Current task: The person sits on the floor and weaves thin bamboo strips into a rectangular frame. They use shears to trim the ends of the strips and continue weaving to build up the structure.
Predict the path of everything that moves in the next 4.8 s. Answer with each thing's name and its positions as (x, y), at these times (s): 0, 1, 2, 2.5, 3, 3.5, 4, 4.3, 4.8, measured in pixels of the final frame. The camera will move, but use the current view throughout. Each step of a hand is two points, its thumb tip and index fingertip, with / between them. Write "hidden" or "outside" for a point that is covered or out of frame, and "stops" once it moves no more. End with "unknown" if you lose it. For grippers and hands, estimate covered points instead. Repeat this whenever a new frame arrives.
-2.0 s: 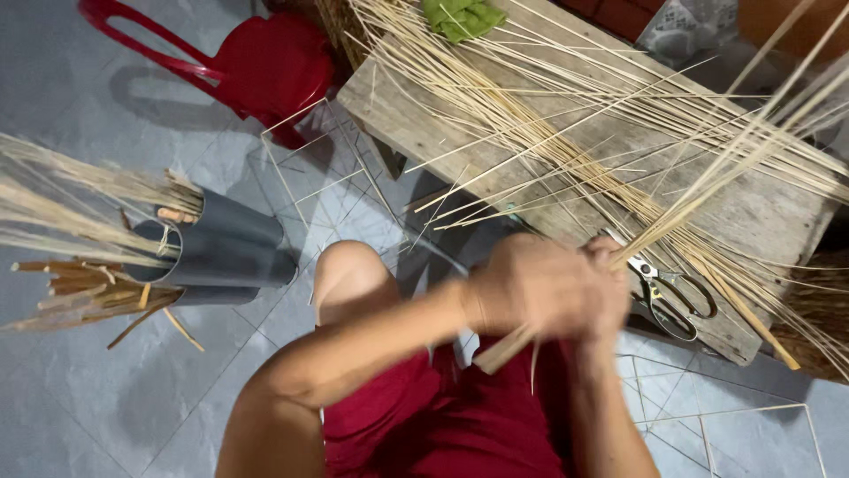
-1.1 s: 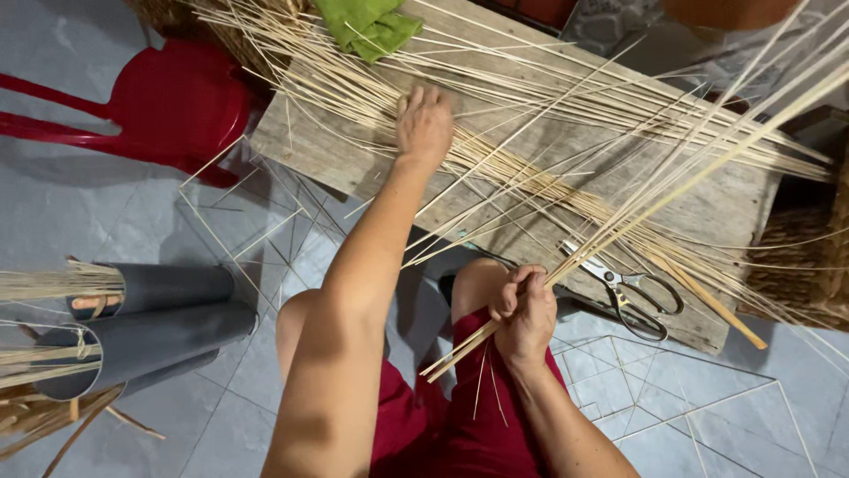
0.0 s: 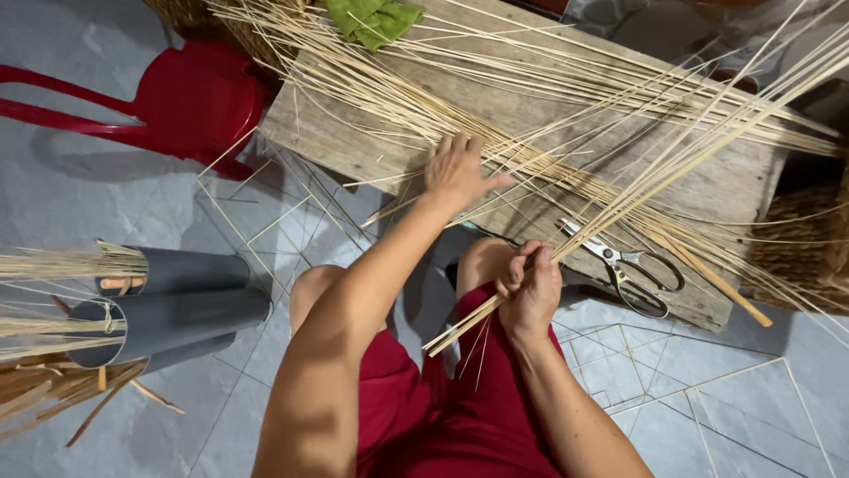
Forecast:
bundle of thick and thin bamboo strips: (626, 202) (640, 220) (591, 48) outside outside (524, 18) (502, 100) (503, 114) (528, 127)
bunch of thin pale bamboo strips: (531, 157) (466, 99) (361, 75) outside outside (394, 36) (397, 115) (401, 129) (385, 146)
left hand: (507, 181)/(480, 141) (438, 159)/(446, 156) (434, 114)/(445, 99) (442, 117)/(451, 108) (438, 138)/(448, 132) (433, 177)/(440, 173) (427, 247)/(432, 245) (424, 262)/(430, 259) (421, 274)/(428, 271)
right hand: (553, 249)/(527, 251) (559, 254)/(534, 256) (517, 78)/(495, 94) (484, 84)/(471, 89) (461, 102)/(451, 106) (452, 155)/(439, 154) (441, 224)/(429, 223) (441, 239)/(429, 239) (472, 230)/(458, 233)

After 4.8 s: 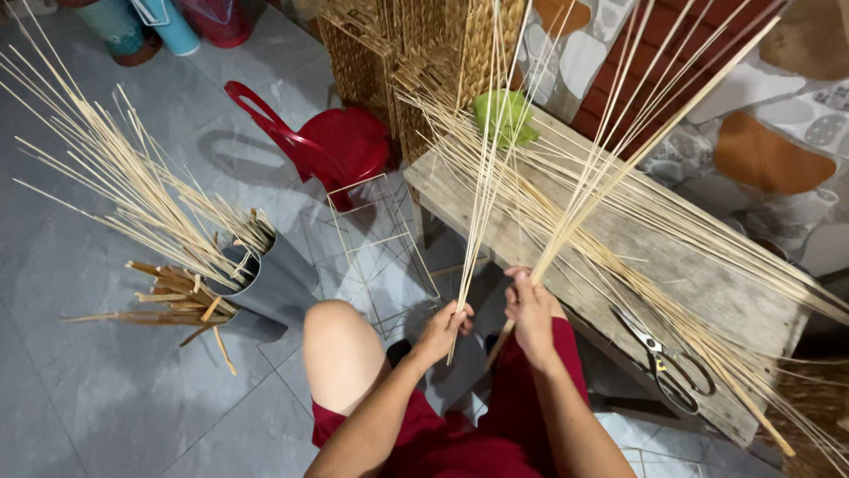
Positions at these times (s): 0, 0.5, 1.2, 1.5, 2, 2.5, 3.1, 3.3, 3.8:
bundle of thick and thin bamboo strips: (584, 206) (682, 212) (603, 242) (634, 251) (534, 228) (574, 269) (561, 268) (543, 276) (543, 276)
bunch of thin pale bamboo strips: (484, 193) (461, 203) (446, 222) (425, 230) (382, 233) (453, 253) (471, 250) (472, 247) (495, 264)
left hand: (464, 313)/(469, 314) (452, 318)/(458, 319) (442, 322)/(449, 323) (437, 317)/(445, 318) (389, 292)/(404, 298) (413, 327)/(428, 329) (407, 332)/(421, 342) (398, 333)/(410, 347) (391, 353)/(399, 372)
right hand: (523, 275)/(510, 277) (642, 284)/(625, 288) (611, 307)/(598, 307) (617, 314)/(598, 311) (534, 288)/(520, 292) (530, 309)/(519, 309) (488, 321)/(475, 320) (487, 343)/(479, 334) (610, 246)/(594, 240)

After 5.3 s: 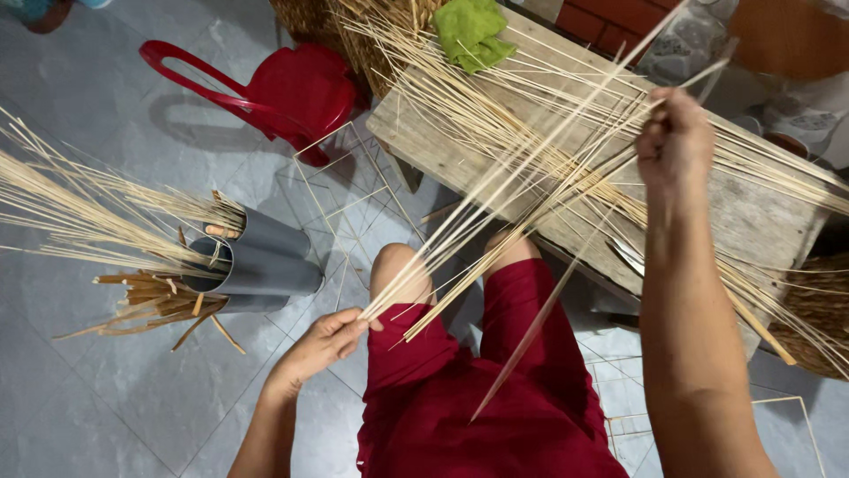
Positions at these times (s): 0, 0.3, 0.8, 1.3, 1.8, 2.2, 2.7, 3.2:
bunch of thin pale bamboo strips: (484, 199) (448, 180) (448, 176) (493, 197) (461, 181) (432, 175) (426, 172) (397, 164)
few long thin bamboo strips: (597, 226) (637, 178) (651, 268) (593, 251) (588, 221) (596, 216) (600, 211) (649, 220)
left hand: (366, 322)/(380, 329) (351, 311)/(365, 316) (354, 306)/(367, 311) (386, 303)/(399, 307) (382, 288)/(397, 289) (378, 282)/(394, 280) (380, 278)/(393, 281) (357, 270)/(368, 271)
right hand: (673, 93)/(662, 103) (827, 96)/(798, 90) (760, 72)/(748, 76) (635, 65)/(624, 75) (646, 75)/(644, 89) (658, 83)/(658, 93) (695, 101)/(688, 110) (846, 117)/(830, 125)

